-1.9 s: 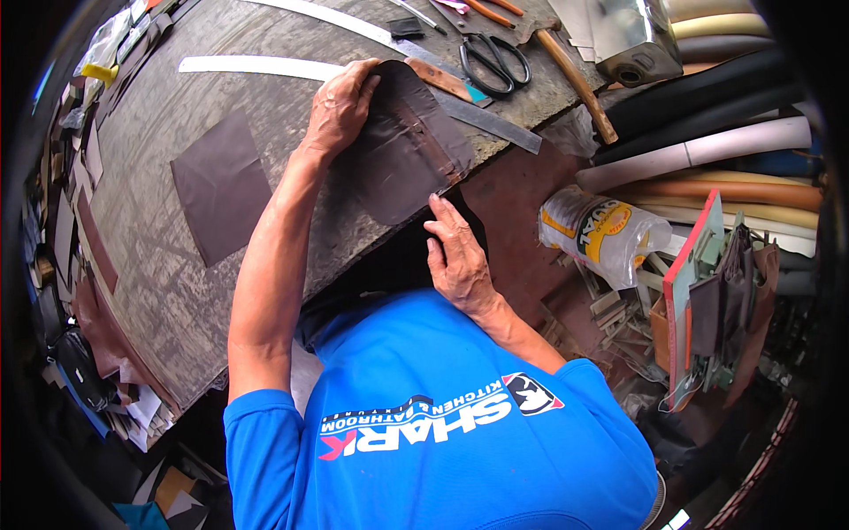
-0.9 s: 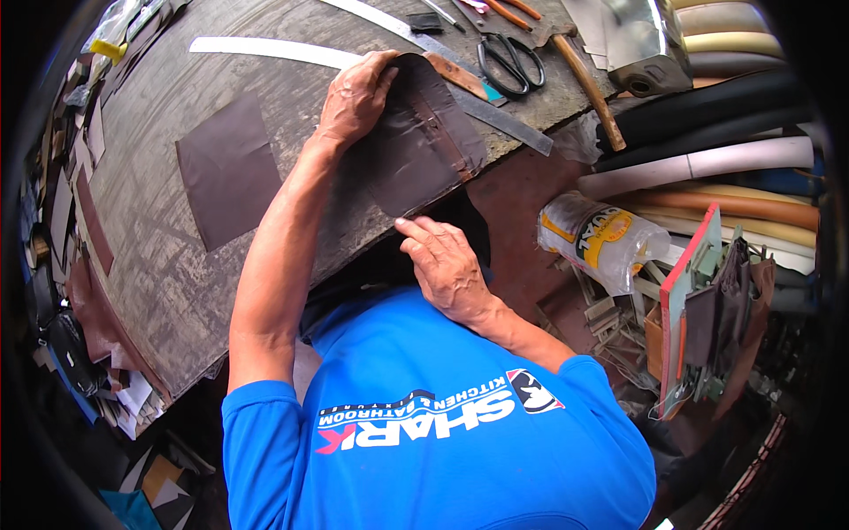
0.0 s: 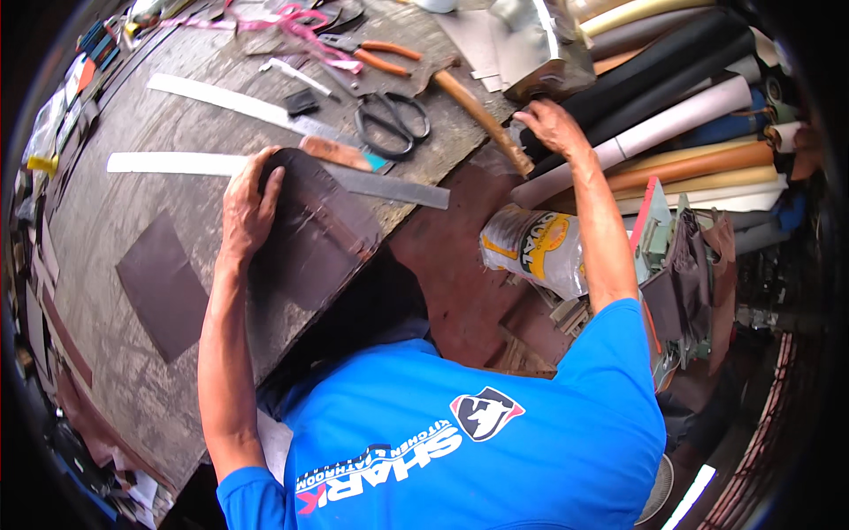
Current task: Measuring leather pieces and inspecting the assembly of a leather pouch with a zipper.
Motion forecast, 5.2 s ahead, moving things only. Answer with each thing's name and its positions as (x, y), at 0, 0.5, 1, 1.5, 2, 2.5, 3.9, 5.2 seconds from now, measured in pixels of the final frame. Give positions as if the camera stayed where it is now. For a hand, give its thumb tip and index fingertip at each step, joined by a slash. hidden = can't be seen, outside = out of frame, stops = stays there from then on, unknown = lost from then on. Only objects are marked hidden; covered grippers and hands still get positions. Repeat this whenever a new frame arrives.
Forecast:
left hand: (280, 168)/(277, 147) (243, 238)/(240, 224) (245, 254)/(235, 237) (245, 258)/(234, 240) (247, 259)/(234, 241) (248, 260)/(237, 242) (298, 214)/(287, 188) (291, 239)/(273, 220)
right hand: (519, 114)/(534, 114) (534, 119)/(540, 110) (409, 230)/(407, 220) (407, 242)/(399, 235) (395, 248)/(393, 235) (395, 279)/(392, 264) (346, 349)/(336, 337) (402, 275)/(400, 258)

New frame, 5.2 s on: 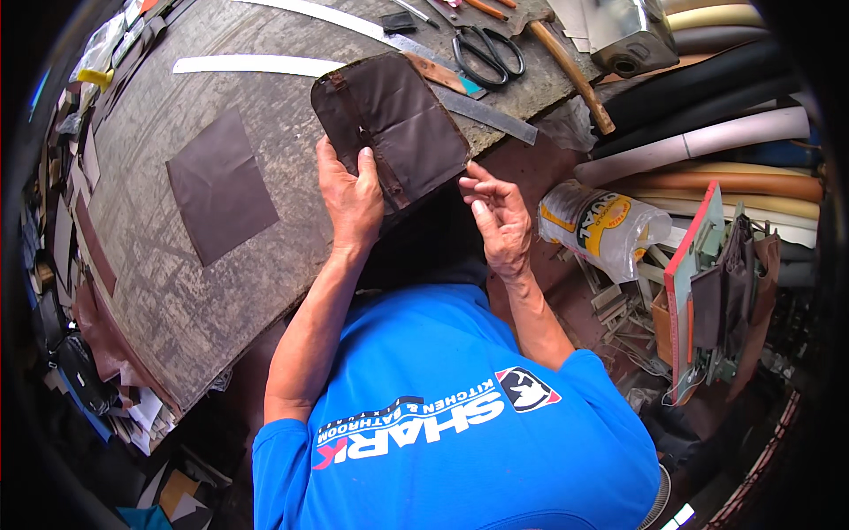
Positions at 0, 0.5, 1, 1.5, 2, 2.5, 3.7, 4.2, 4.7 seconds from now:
dark brown zippered pouch panel: (391, 130) (392, 133) (391, 136) (392, 137) (384, 141) (384, 138) (386, 150) stops
left hand: (369, 148)/(353, 127) (367, 150)/(346, 124) (345, 117)/(300, 89) (349, 122)/(311, 86) (333, 99)/(297, 82) (358, 109)/(365, 89) (348, 171)/(339, 151) stops
right hand: (477, 204)/(479, 186) (434, 235)/(425, 212) (419, 244)/(410, 228) (448, 222)/(447, 203) (558, 162)/(571, 142) (595, 84)/(613, 88) (481, 158)/(481, 147) (497, 180)/(498, 167) (461, 222)/(462, 201)

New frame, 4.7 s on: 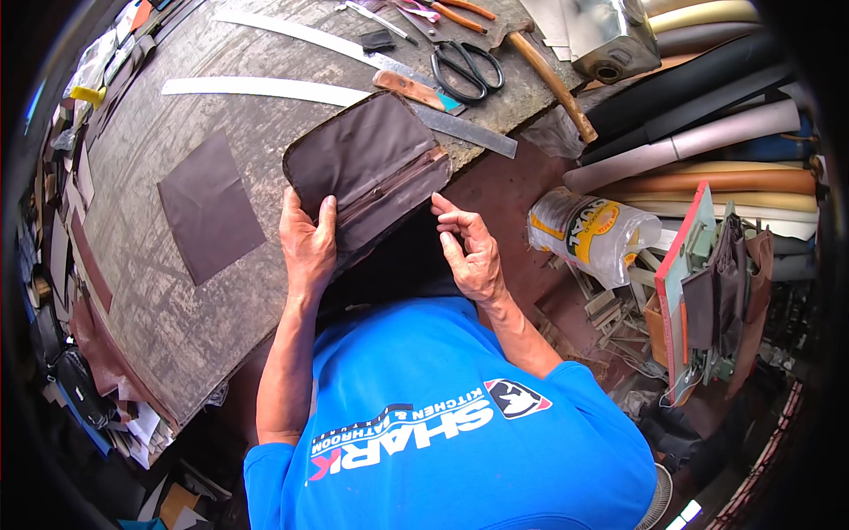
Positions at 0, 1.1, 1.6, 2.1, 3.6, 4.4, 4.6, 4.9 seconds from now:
dark brown zippered pouch panel: (367, 170) (374, 168) (377, 168) (371, 170) (212, 87) (166, 94) stops
plain brown leather rectangle: (211, 208) (211, 208) (211, 208) (211, 208) (211, 208) (209, 211) (207, 205) (480, 229)
left hand: (334, 196)/(321, 172) (321, 200)/(285, 167) (323, 200)/(291, 164) (317, 203)/(286, 169) (171, 100)/(169, 94) (167, 216)/(166, 213) (180, 185)/(180, 172) (441, 259)/(461, 225)
right hand: (444, 237)/(444, 217) (381, 283)/(371, 262) (377, 275)/(359, 259) (464, 188)/(457, 171) (490, 174)/(479, 144) (529, 152)/(534, 127) (594, 121)/(603, 113) (583, 93)/(595, 97)

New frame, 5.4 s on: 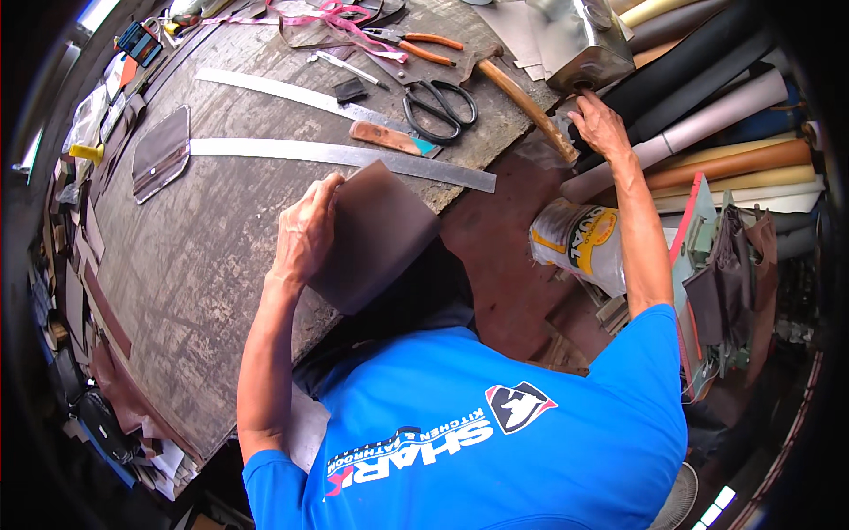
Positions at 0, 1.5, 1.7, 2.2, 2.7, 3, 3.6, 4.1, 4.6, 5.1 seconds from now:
plain brown leather rectangle: (371, 238) (364, 231) (363, 231) (361, 228) (363, 222) (356, 224) (354, 190) (340, 221) stops
left hand: (334, 196)/(339, 178) (335, 186)/(334, 158) (335, 186)/(334, 158) (337, 182)/(338, 154) (337, 176)/(339, 144) (338, 197)/(357, 186) (343, 225)/(329, 178) (340, 250)/(321, 209) (339, 253)/(320, 211) (324, 250)/(308, 211)
right hand: (571, 111)/(581, 105) (467, 235)/(456, 226) (472, 240)/(471, 226) (420, 278)/(421, 242) (389, 314)/(373, 298) (378, 326)/(363, 315) (503, 284)/(502, 270) (434, 264)/(434, 235) (416, 281)/(411, 264) (550, 196)/(567, 169)

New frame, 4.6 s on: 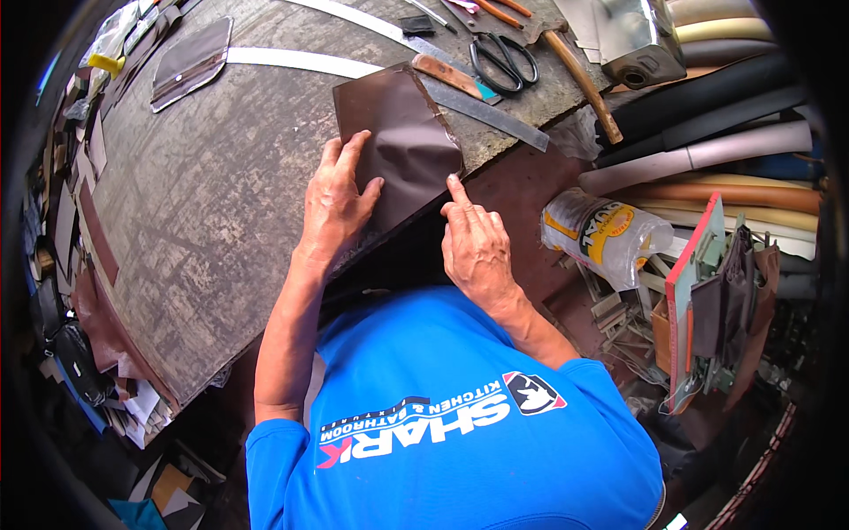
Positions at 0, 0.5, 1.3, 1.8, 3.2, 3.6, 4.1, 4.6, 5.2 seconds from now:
plain brown leather rectangle: (395, 146) (393, 148) (387, 146) (390, 146) (391, 145) (392, 144) (484, 113) (420, 129) (408, 151)
left hand: (378, 182)/(368, 133) (362, 177)/(354, 132) (353, 174)/(347, 136) (358, 173)/(349, 135) (373, 189)/(349, 123) (353, 100)/(358, 87) (495, 70)/(548, 55) (396, 171)/(391, 123) (378, 200)/(365, 154)
right hand: (454, 226)/(453, 207) (597, 170)/(616, 148) (615, 96)/(628, 99) (610, 117)/(610, 114) (429, 249)/(429, 225) (405, 270)/(399, 251) (525, 235)/(526, 225) (521, 232)/(525, 219) (481, 192)/(489, 156)

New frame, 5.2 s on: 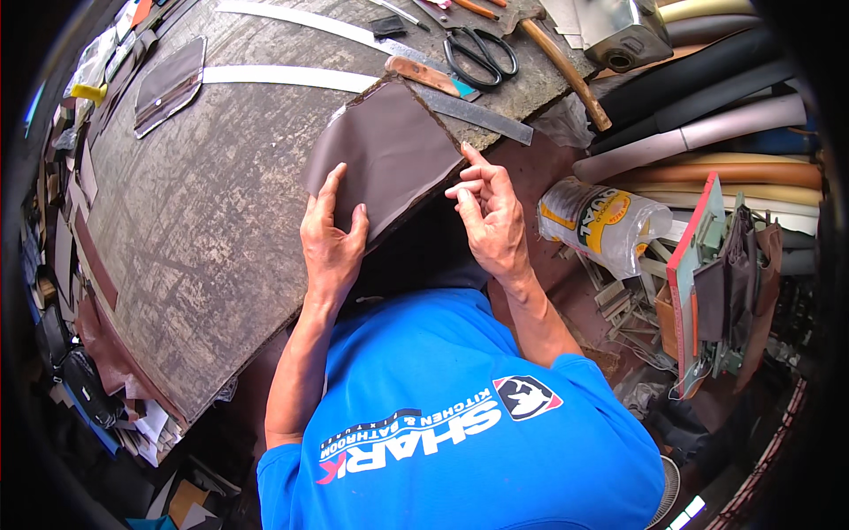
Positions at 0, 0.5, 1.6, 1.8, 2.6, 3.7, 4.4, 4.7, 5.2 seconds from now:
plain brown leather rectangle: (386, 156) (386, 155) (372, 166) (376, 164) (376, 163) (379, 162) (442, 110) (370, 73) (362, 151)
left hand: (360, 208)/(343, 164) (363, 211)/(349, 165) (334, 220)/(315, 182) (337, 219)/(319, 179) (345, 221)/(325, 177) (328, 152)/(329, 124) (427, 102)/(501, 87) (367, 123)/(347, 76) (365, 214)/(333, 177)
right hand: (464, 193)/(469, 154) (456, 208)/(471, 154) (594, 78)/(608, 80) (600, 83)/(612, 81) (482, 191)/(487, 172) (388, 279)/(377, 259) (476, 262)/(475, 252) (475, 258)/(475, 249) (462, 241)/(468, 223)

